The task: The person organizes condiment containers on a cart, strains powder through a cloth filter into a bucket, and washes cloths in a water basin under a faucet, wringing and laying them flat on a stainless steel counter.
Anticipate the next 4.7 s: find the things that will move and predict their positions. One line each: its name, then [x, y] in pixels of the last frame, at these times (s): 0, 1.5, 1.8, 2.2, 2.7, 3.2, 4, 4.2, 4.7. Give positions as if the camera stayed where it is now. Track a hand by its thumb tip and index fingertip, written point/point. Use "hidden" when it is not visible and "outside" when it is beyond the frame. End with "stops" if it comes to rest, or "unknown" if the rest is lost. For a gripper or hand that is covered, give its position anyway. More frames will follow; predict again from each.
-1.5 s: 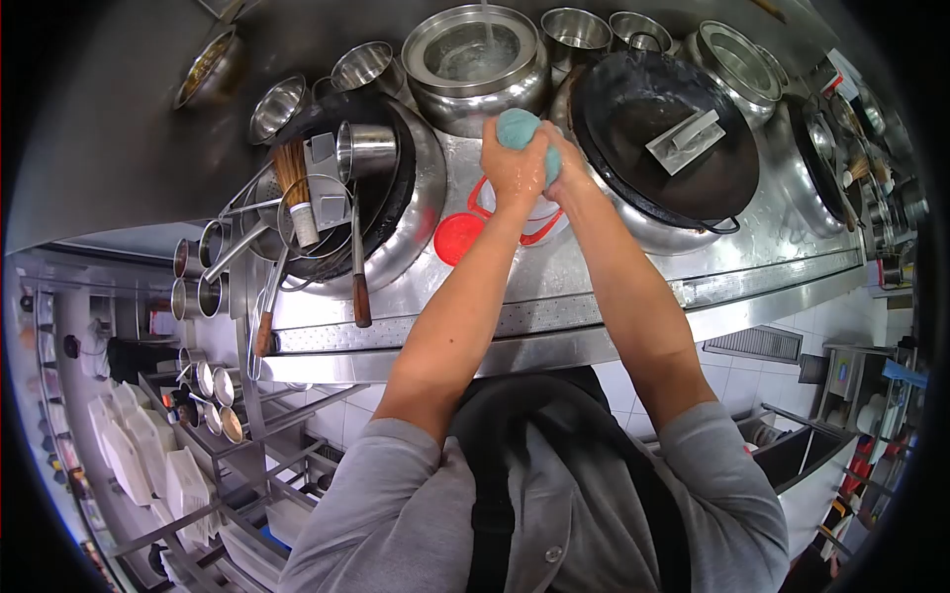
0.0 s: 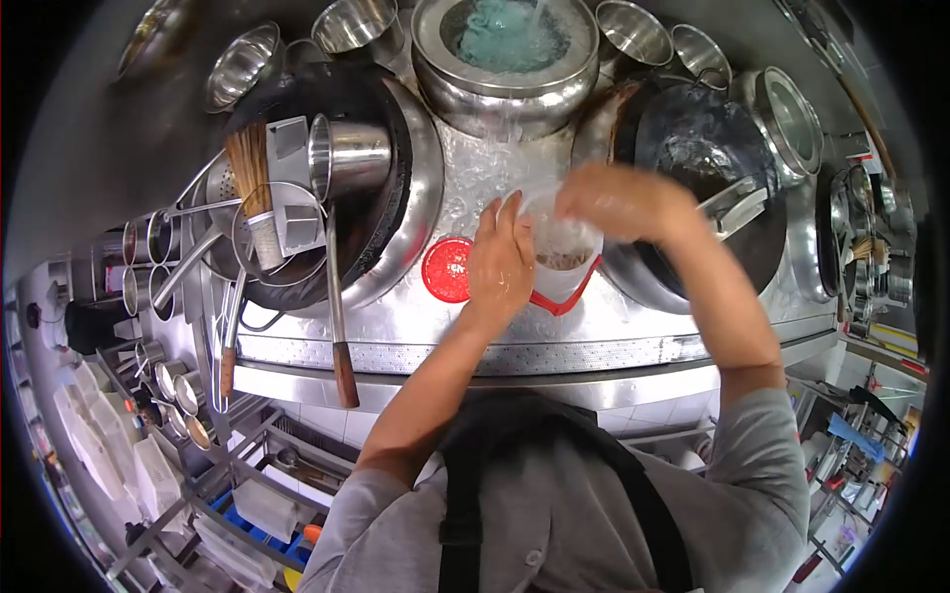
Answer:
white cloth with pink print: hidden [610, 137] [547, 206] [629, 112] [590, 145] [563, 172] [542, 174] [519, 116] [515, 15]
left hand: [525, 222]/[515, 196] [583, 251]/[590, 197] [503, 230]/[512, 190] [550, 232]/[550, 195] [570, 224]/[574, 187] [593, 223]/[564, 191] [595, 202]/[556, 193] [574, 119]/[563, 135] [551, 140]/[538, 105]
right hand: [571, 205]/[559, 201] [684, 213]/[664, 175] [540, 236]/[542, 218] [814, 248]/[769, 184] [642, 207]/[630, 181] [609, 189]/[584, 185] [599, 183]/[573, 188] [606, 153]/[594, 149] [550, 254]/[549, 235]

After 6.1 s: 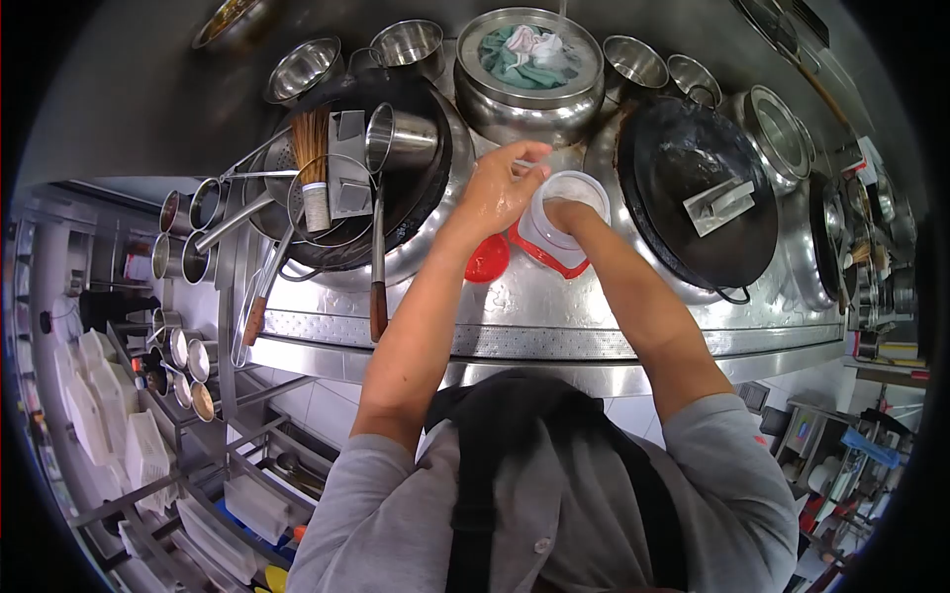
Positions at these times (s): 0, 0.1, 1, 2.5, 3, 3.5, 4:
white cloth: hidden hidden [608, 143] [525, 55] stops
beige cloth: hidden hidden hidden hidden [594, 174] [562, 203] [614, 166]
left hand: [543, 173]/[544, 149] [539, 180]/[541, 152] [593, 187]/[594, 159] [548, 63]/[526, 64] [580, 192]/[580, 181] [531, 187]/[536, 157] [586, 178]/[598, 165]
right hand: [549, 214]/[545, 204] [554, 217]/[549, 208] [656, 167]/[640, 134] [549, 224]/[544, 219] [622, 158]/[619, 163] [546, 219]/[547, 215] [637, 155]/[623, 157]

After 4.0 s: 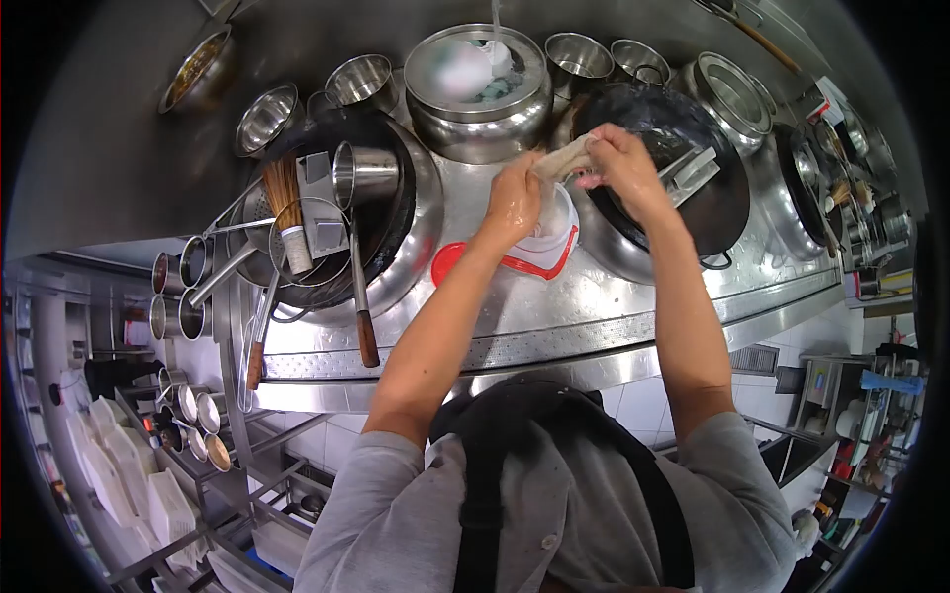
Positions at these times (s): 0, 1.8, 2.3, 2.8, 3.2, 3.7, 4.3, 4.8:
beige cloth: [563, 160] hidden hidden hidden [447, 80] stops
white cloth with red stripe: hidden hidden hidden hidden hidden [575, 135] [534, 139] [554, 174]
left hand: [538, 177]/[548, 163] [482, 91]/[466, 72] unknown
right hand: [581, 145]/[569, 150] [521, 163]/[517, 154] unknown

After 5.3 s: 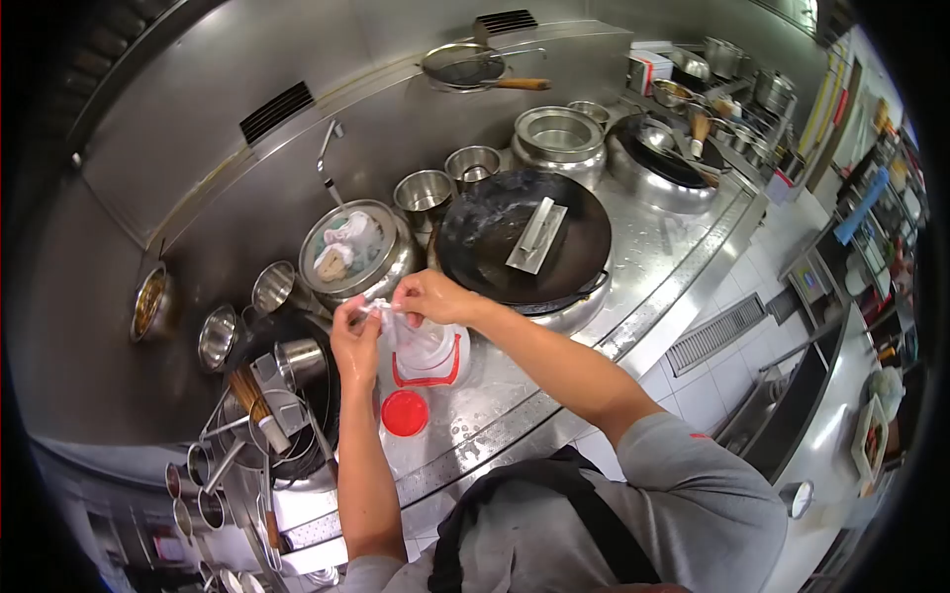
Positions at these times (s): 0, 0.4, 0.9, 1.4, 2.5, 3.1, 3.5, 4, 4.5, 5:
white cloth with red stripe: [407, 329] [411, 329] [401, 296] [334, 262] [392, 295] [402, 302] [408, 313] [399, 312] [332, 243] [325, 259]
left hand: [374, 312]/[366, 303] [369, 323]/[375, 325] [347, 304]/[335, 303] [250, 197]/[260, 188] [398, 322]/[393, 318] [391, 309]/[379, 295] [410, 310]/[398, 311] [400, 302]/[400, 313] [319, 229]/[298, 241] [393, 343]/[391, 325]
right hand: [395, 305]/[399, 310] [408, 289]/[407, 295] [452, 248]/[446, 242] [345, 156]/[337, 161] [418, 281]/[394, 263] [425, 275]/[419, 287] [420, 285]/[411, 299] [417, 289]/[412, 297] [422, 348]/[424, 346] [412, 327]/[409, 325]

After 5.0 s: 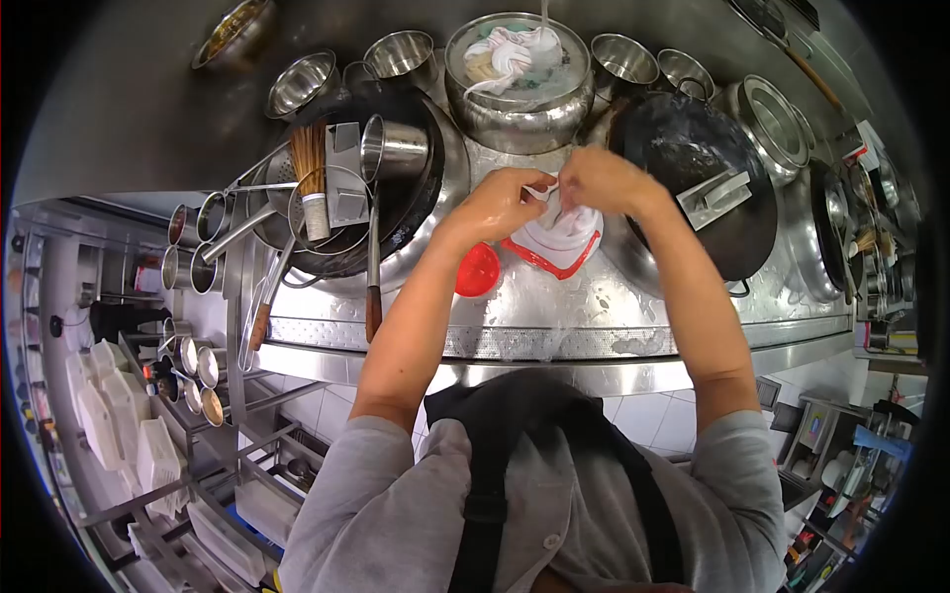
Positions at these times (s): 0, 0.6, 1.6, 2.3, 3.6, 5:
white cloth with blue stripe: [551, 205] [548, 206] [580, 134] [535, 193] [606, 150] [578, 185]
left hand: [542, 205]/[550, 181] [540, 177]/[541, 167] [545, 79]/[548, 68] [535, 195]/[533, 172] [572, 193]/[577, 166] [586, 189]/[573, 177]
right hand: [573, 202]/[570, 195] [556, 216]/[559, 217] [650, 92]/[628, 95] [540, 218]/[545, 212] [648, 135]/[630, 109] [583, 169]/[565, 172]

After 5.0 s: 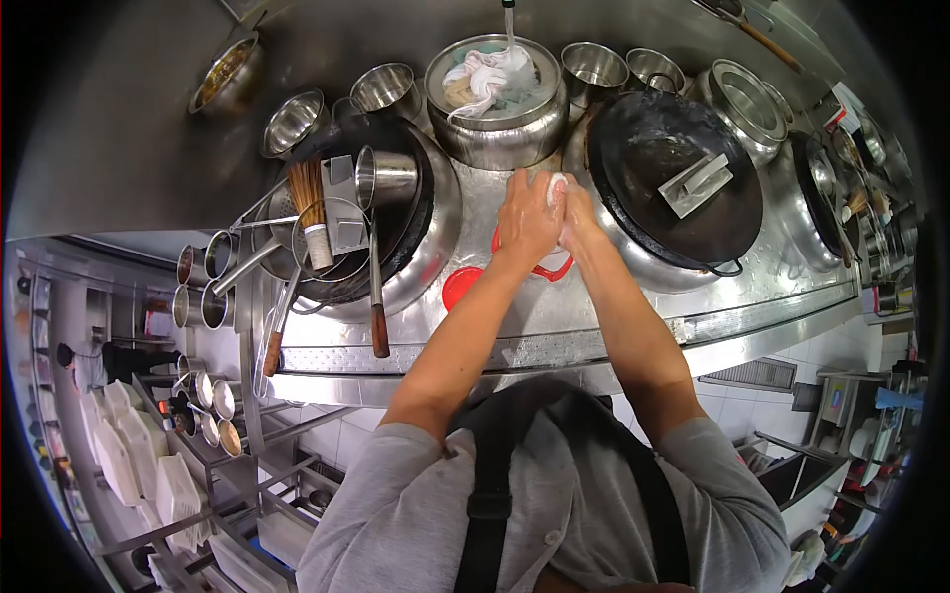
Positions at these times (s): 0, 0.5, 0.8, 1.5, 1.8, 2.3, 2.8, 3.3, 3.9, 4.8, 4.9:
white cloth with blue stripe: [557, 188] [504, 104] [497, 76] hidden hidden hidden hidden hidden hidden hidden hidden
white cloth with pink marks: hidden hidden hidden [541, 198] [536, 212] [552, 173] [531, 175] [559, 180] [543, 169] [479, 60] [479, 60]
left hand: [562, 190]/[550, 180] [489, 88]/[472, 89] [506, 103]/[494, 89] [522, 200]/[532, 188] [521, 195]/[523, 171] [557, 208]/[547, 163] [539, 201]/[523, 151] [549, 181]/[556, 149] [534, 164]/[526, 175] [506, 105]/[490, 86] [504, 105]/[491, 89]
right hand: [561, 174]/[545, 179] [541, 210]/[548, 209] [547, 271]/[543, 263] [557, 188]/[543, 189] [545, 228]/[536, 224] [554, 144]/[546, 145] [545, 182]/[522, 152] [567, 163]/[553, 173] [548, 154]/[538, 164] [532, 251]/[525, 251] [531, 253]/[527, 252]

